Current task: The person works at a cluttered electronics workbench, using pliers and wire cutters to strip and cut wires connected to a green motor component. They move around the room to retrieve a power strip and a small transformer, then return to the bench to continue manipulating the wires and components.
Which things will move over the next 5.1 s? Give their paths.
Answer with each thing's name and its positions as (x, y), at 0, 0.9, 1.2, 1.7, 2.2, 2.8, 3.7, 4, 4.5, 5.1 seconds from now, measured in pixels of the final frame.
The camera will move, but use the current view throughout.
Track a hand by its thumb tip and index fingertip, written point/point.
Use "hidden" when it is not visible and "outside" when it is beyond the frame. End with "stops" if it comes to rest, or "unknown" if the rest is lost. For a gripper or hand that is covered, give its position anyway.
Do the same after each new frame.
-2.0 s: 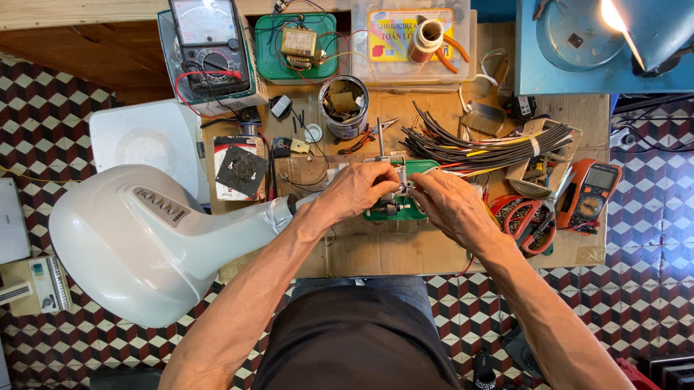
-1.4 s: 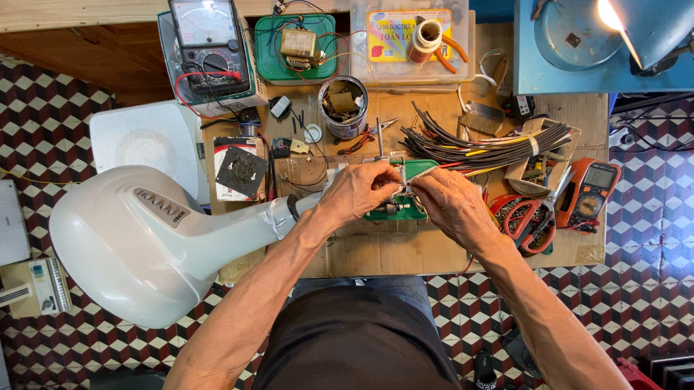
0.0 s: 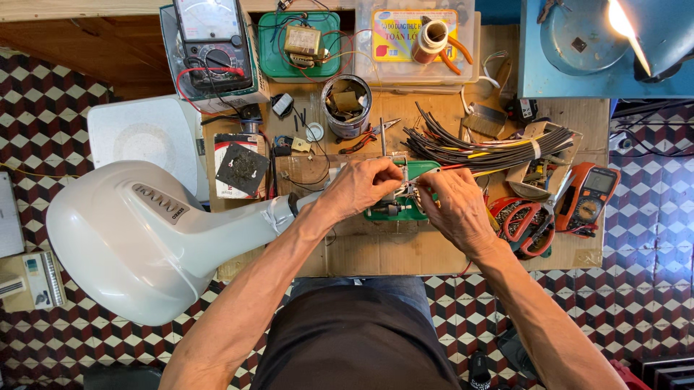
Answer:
thin motor lead wires: (410, 184) (409, 187) (406, 186) (403, 185) (403, 184) (405, 181) (407, 179) (392, 178) hidden hidden
left hand: (399, 184)/(397, 177) (399, 185)/(396, 180) (399, 189)/(397, 185) (398, 190)/(396, 180) (399, 187)/(398, 183) (396, 187)/(397, 178) (400, 178)/(394, 174) (387, 171)/(380, 167) (378, 150)/(371, 149) (454, 157)/(447, 154)
right hand: (420, 192)/(422, 182) (418, 187)/(416, 184) (414, 181)/(409, 194) (412, 183)/(410, 194) (409, 187)/(412, 184) (415, 195)/(410, 173) (462, 162)/(459, 151) (584, 169)/(580, 167) outside outside

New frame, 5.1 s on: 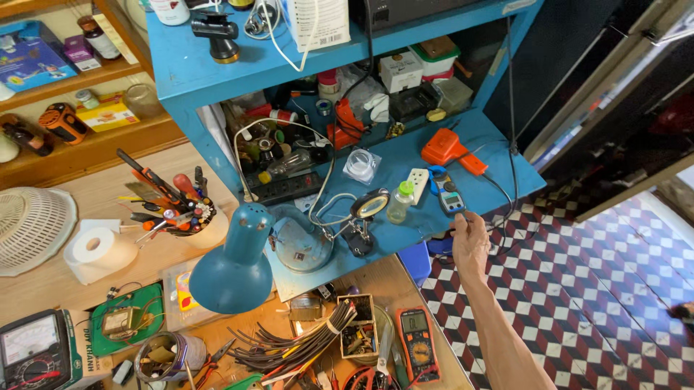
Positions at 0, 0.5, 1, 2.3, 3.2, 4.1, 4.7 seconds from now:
orange soldering gun with black cord: (449, 149) (449, 149) (433, 145) (438, 165) (438, 165) (443, 154) (462, 141)
left hand: (293, 351)/(291, 349) (324, 305)/(323, 303) (334, 292)/(334, 290) outside outside (497, 208)/(496, 223) (510, 203)/(502, 215)
right hand: (459, 215)/(462, 213) (460, 178)/(470, 164) (456, 170)/(457, 164) outside outside (566, 261)/(559, 265) (550, 219)/(537, 216)

